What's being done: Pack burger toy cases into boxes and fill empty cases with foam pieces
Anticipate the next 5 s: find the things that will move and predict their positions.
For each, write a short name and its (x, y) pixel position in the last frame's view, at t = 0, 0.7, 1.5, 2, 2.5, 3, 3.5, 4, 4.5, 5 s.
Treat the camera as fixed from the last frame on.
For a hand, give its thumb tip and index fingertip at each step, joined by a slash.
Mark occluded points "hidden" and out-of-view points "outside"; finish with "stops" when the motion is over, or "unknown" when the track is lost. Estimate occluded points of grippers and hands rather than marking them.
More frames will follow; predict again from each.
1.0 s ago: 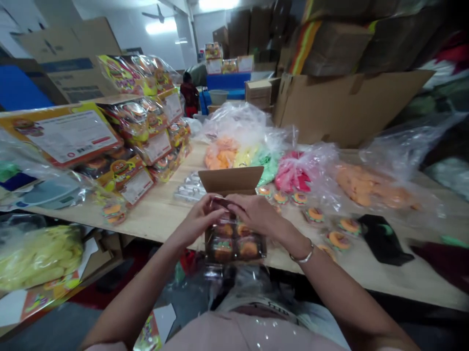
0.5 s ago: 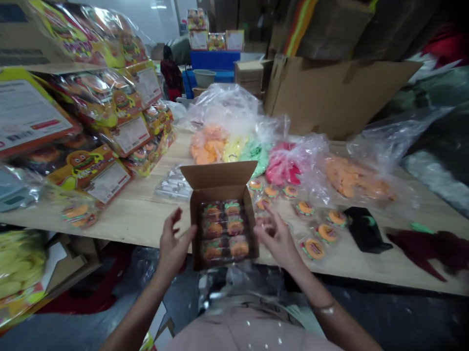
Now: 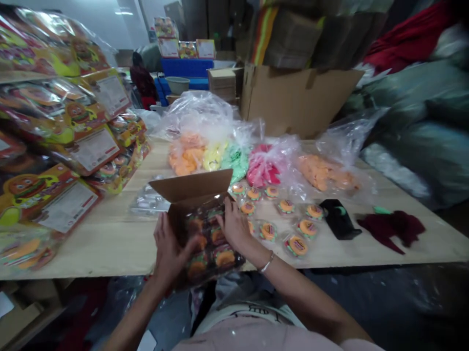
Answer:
open cardboard display box of burger toys: (204, 232) (207, 226) (208, 226) (206, 225) (205, 221) stops
burger toy in clear case: (306, 227) (306, 227) (306, 227) (306, 227) (306, 227) (306, 227) (306, 227) (310, 226) (241, 231) (226, 244)
burger toy in clear case: (297, 245) (297, 245) (297, 245) (297, 245) (297, 245) (297, 245) (297, 245) (297, 245) (288, 263) (284, 271)
left hand: (200, 238)/(175, 212) (218, 259)/(223, 235) (208, 261)/(219, 239) (199, 274)/(215, 240) (210, 277)/(216, 241) (220, 254)/(211, 224) unknown
right hand: (219, 214)/(225, 198) (222, 281)/(223, 262) (209, 269)/(211, 269) (225, 268)/(221, 263) (240, 270)/(230, 257) (240, 268)/(231, 254) (296, 237)/(289, 229) (301, 229)/(310, 221) (241, 243)/(252, 223) (273, 276)/(266, 272)

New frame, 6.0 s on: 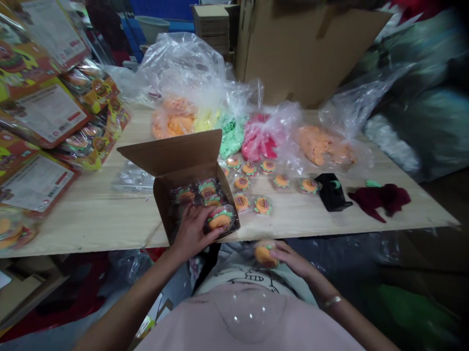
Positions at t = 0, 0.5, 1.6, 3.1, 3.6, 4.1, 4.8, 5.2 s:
open cardboard display box of burger toys: (194, 197) (192, 200) (196, 203) (192, 203) (191, 198) (193, 202) (192, 195) (186, 188)
burger toy in clear case: (265, 254) (228, 242) (190, 240) (185, 232) (185, 232) (185, 232) (193, 235) (189, 238)
burger toy in clear case: (262, 205) (262, 205) (262, 205) (204, 176) (196, 168) (205, 184) (202, 180) (202, 180)
left hand: (220, 228)/(218, 209) (226, 259)/(219, 234) (194, 247)/(187, 229) (200, 177)/(201, 167) (192, 170)/(193, 161) (202, 179)/(204, 173) (201, 245)/(198, 219) (228, 232)/(226, 194)
right hand: (266, 251)/(256, 249) (237, 233)/(223, 244) (242, 220)/(240, 202) (203, 244)/(200, 212) (204, 239)/(200, 211) (205, 236)/(202, 209) (239, 214)/(244, 199) (237, 223)/(239, 200)

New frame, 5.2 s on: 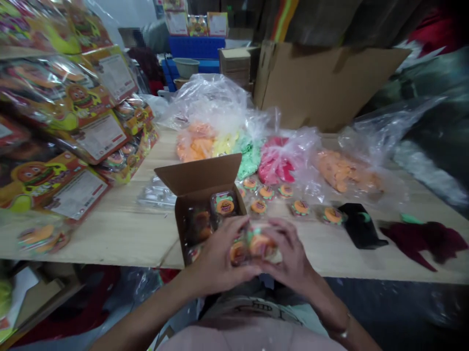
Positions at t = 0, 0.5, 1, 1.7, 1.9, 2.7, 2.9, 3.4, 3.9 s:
open cardboard display box of burger toys: (211, 216) (211, 216) (213, 228) (214, 227) (212, 228) (212, 222) (214, 226) (212, 225) (211, 223)
burger toy in clear case: (262, 245) (203, 212) (194, 208) (198, 214) stops
burger toy in clear case: (258, 207) (258, 207) (258, 207) (258, 207) (258, 207) (255, 211) (224, 205) (202, 234) (202, 234)
burger toy in clear case: (265, 192) (265, 192) (265, 192) (265, 192) (265, 192) (265, 192) (265, 192) (262, 200) (233, 211)
left hand: (250, 268)/(250, 227) (207, 214)/(193, 199) (198, 246)/(169, 223) (198, 249)/(178, 228) (197, 248)/(178, 227) (235, 234)/(226, 207) (229, 208)/(216, 194) (203, 231)/(200, 221) (213, 265)/(201, 229)
right hand: (257, 256)/(261, 232) (257, 215)/(252, 210) (197, 214)/(190, 201) (203, 214)/(197, 206) (206, 213)/(199, 201) (254, 222)/(262, 208) (257, 202)/(256, 189) (259, 205)/(259, 193) (230, 225)/(236, 198)

